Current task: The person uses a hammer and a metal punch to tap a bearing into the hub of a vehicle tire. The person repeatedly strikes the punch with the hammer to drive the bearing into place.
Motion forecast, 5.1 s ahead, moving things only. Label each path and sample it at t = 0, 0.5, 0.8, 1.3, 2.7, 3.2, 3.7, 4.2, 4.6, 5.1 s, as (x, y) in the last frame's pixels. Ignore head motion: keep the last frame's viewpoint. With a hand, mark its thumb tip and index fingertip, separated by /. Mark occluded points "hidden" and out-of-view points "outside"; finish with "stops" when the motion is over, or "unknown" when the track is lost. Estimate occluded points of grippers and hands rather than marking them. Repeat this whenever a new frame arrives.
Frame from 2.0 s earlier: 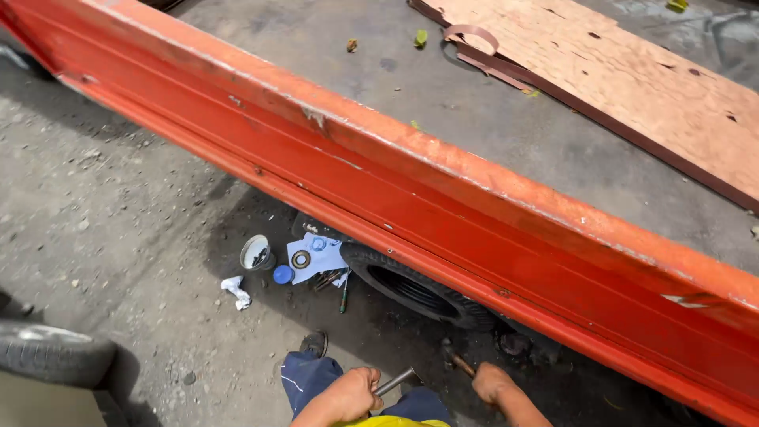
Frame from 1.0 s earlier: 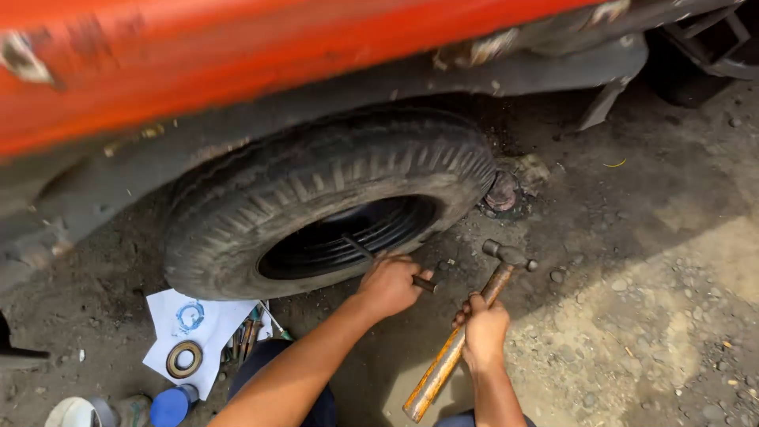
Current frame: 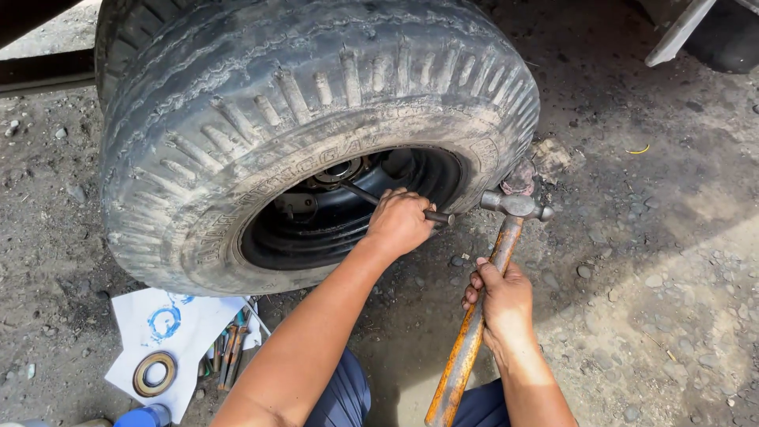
ball-peen hammer with orange wooden handle: (487, 297) (489, 296) (482, 292) (499, 298) (489, 306) (488, 305) (483, 306) (485, 313) (489, 308) (480, 313)
right hand: (479, 263)/(486, 267) (479, 267)/(484, 267) (473, 264)/(478, 267) (486, 268)/(486, 283) (479, 274)/(483, 275) (477, 273)/(485, 279) (471, 278)/(476, 279) (472, 279)/(477, 283) (473, 279)/(479, 284) (460, 286)/(467, 289)

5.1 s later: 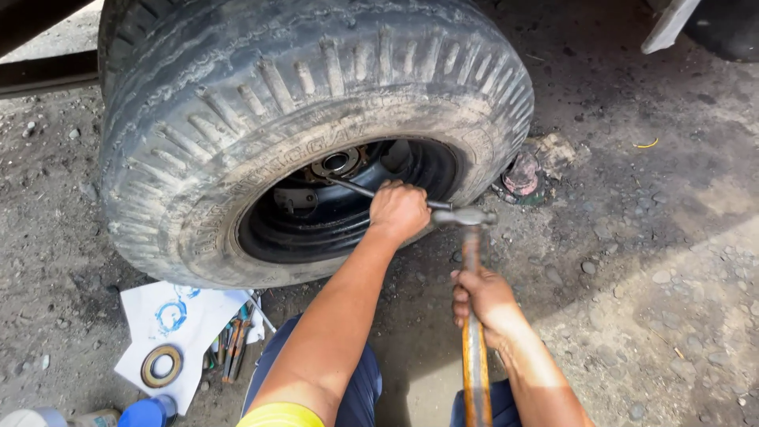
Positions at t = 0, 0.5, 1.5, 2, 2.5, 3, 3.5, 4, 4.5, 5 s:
ball-peen hammer with orange wooden handle: (473, 306) (481, 299) (472, 304) (436, 338) (398, 303) (411, 311) (439, 275) (498, 280) (494, 277) (503, 277)
long dark metal punch: (389, 197) (411, 224) (324, 214) (310, 198) (315, 200) (330, 203) (360, 185) (392, 191) (389, 181) (378, 189)
left hand: (422, 211)/(418, 211) (448, 236)/(446, 222) (345, 205)/(335, 220) (334, 183)/(321, 210) (337, 180)/(310, 210) (348, 176)/(329, 209) (372, 162)/(368, 188) (422, 173)/(400, 186) (411, 159)/(398, 180) (390, 155)/(386, 186)
right hand: (453, 280)/(460, 283) (472, 265)/(478, 269) (464, 275)/(469, 286) (421, 347)/(423, 310) (374, 320)/(386, 271) (390, 316)/(396, 286) (428, 287)/(448, 274) (477, 267)/(484, 269) (473, 266)/(478, 268) (479, 267)/(491, 277)

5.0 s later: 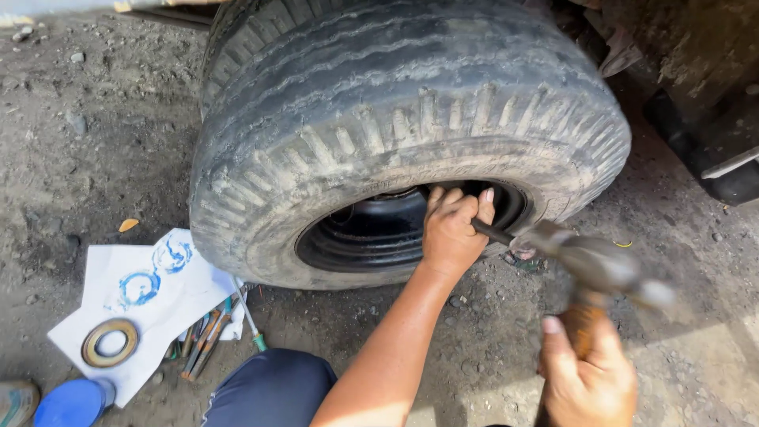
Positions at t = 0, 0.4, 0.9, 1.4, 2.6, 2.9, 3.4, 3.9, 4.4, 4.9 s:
ball-peen hammer with orange wooden handle: (578, 334) (606, 344) (595, 337) (572, 326) (575, 335) (575, 333) (556, 325) (595, 342) (547, 325) (570, 327)
left hand: (491, 190)/(471, 216) (494, 192)/(475, 219) (499, 195)/(481, 219) (502, 195)/(484, 216) (494, 194)/(482, 220) (494, 192)/(483, 217) (495, 197)/(484, 219) (494, 196)/(483, 216) (494, 200)/(481, 222) (486, 207)/(472, 225)
right hand: (555, 319)/(563, 332) (565, 320)/(564, 331) (577, 312)/(564, 345) (559, 308)/(563, 326) (559, 310)/(564, 333) (558, 309)/(563, 333) (549, 308)/(550, 331) (571, 316)/(562, 337) (534, 308)/(538, 326) (555, 312)/(556, 326)

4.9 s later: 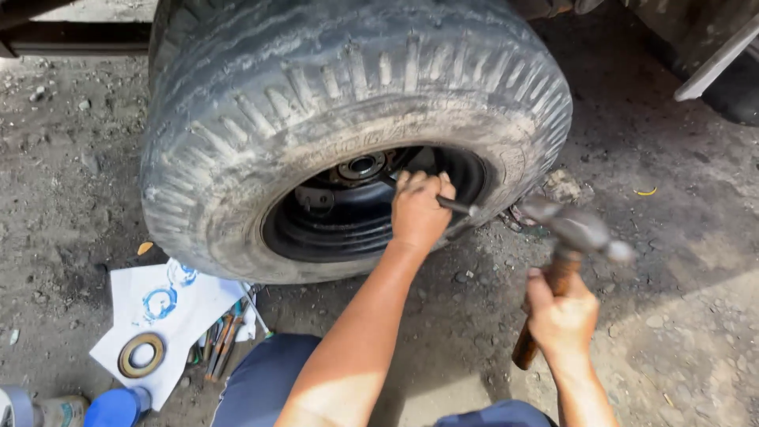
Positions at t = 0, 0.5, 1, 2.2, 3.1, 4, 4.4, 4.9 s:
ball-peen hammer with orange wooden handle: (553, 288) (548, 290) (525, 294) (522, 295) (534, 296) (512, 277) (515, 280) (531, 287)
long dark metal punch: (429, 197) (433, 196) (434, 199) (433, 207) (428, 209) (426, 217) (426, 217) (432, 209)
left hand: (445, 180)/(437, 200) (452, 180)/(439, 199) (453, 174)/(440, 197) (455, 185)/(439, 205) (453, 192)/(435, 208) (451, 223)/(431, 224) (451, 217)/(435, 214) (453, 205)/(436, 209)
right hand: (536, 275)/(539, 289) (533, 273)/(533, 293) (511, 277)/(520, 298) (508, 282)/(519, 303) (521, 280)/(518, 294) (500, 265)/(501, 277) (506, 263)/(504, 278) (520, 269)/(517, 286)

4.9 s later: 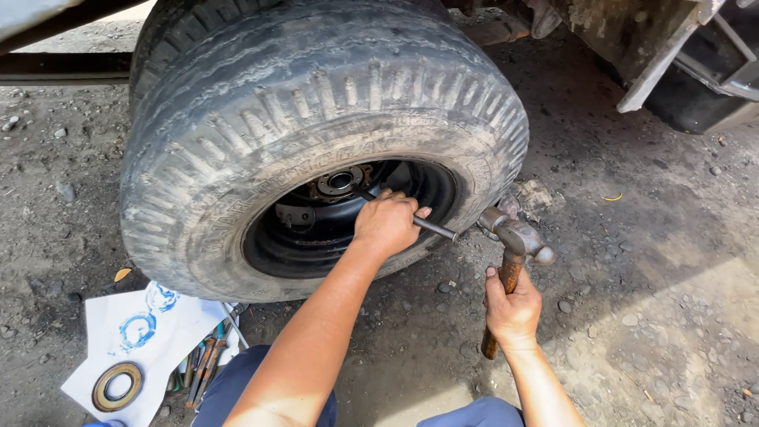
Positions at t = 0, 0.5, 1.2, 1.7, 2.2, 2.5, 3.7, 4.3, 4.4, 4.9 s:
ball-peen hammer with orange wooden handle: (505, 288) (512, 283) (505, 292) (490, 304) (479, 296) (491, 296) (498, 286) (483, 296) (480, 297) (438, 294)
long dark metal punch: (408, 217) (410, 207) (410, 207) (409, 216) (412, 206) (408, 206) (372, 225) (307, 226) (296, 227) (315, 216)
left hand: (428, 212)/(413, 217) (431, 197)/(414, 208) (427, 190)/(413, 203) (423, 196)/(411, 209) (422, 197)/(409, 208) (419, 196)/(407, 207) (382, 206)/(381, 230) (305, 193)/(323, 213) (296, 197)/(315, 213) (314, 188)/(338, 200)
right hand: (494, 272)/(492, 287) (502, 266)/(496, 281) (483, 273)/(481, 287) (477, 277)/(474, 298) (469, 279)/(469, 295) (477, 276)/(475, 293) (484, 276)/(481, 297) (469, 285)/(471, 302) (467, 286)/(469, 301) (418, 287)/(435, 296)

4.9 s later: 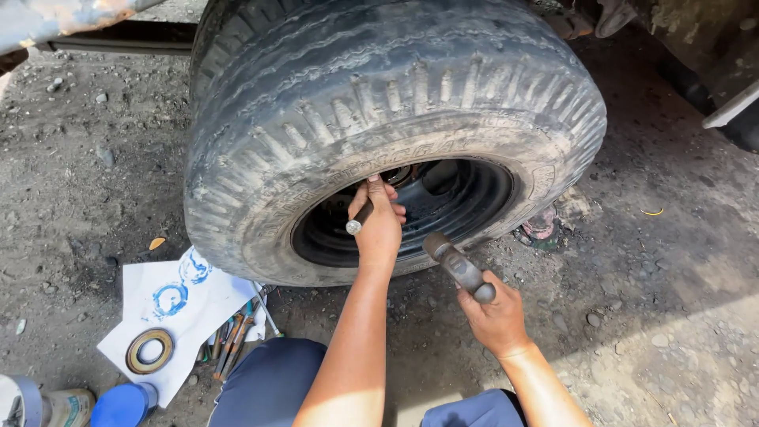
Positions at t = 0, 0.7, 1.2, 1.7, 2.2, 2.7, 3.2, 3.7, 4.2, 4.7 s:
ball-peen hammer with orange wooden handle: (484, 297) (445, 328) (383, 349) (440, 311) (419, 359) (481, 315) (460, 368) (493, 325) (474, 361) (503, 325)
long dark metal punch: (368, 205) (348, 213) (347, 210) (360, 210) (375, 204) (385, 201) (378, 204) (387, 203) (394, 203) (414, 205)
left hand: (371, 177)/(392, 191) (365, 196)/(376, 202) (367, 197)/(378, 198) (366, 192)/(380, 197) (375, 183)/(395, 190) (382, 181)/(400, 189) (378, 179)/(399, 186) (386, 178)/(404, 189) (392, 176)/(408, 183) (410, 178)/(417, 190)
right hand: (463, 287)/(480, 298) (416, 331)/(406, 292) (366, 324)/(358, 306) (389, 310)/(389, 295) (391, 344)/(392, 312) (444, 323)/(443, 298) (429, 366)/(434, 319) (461, 334)/(459, 311) (459, 356)/(456, 315) (486, 335)/(481, 296)

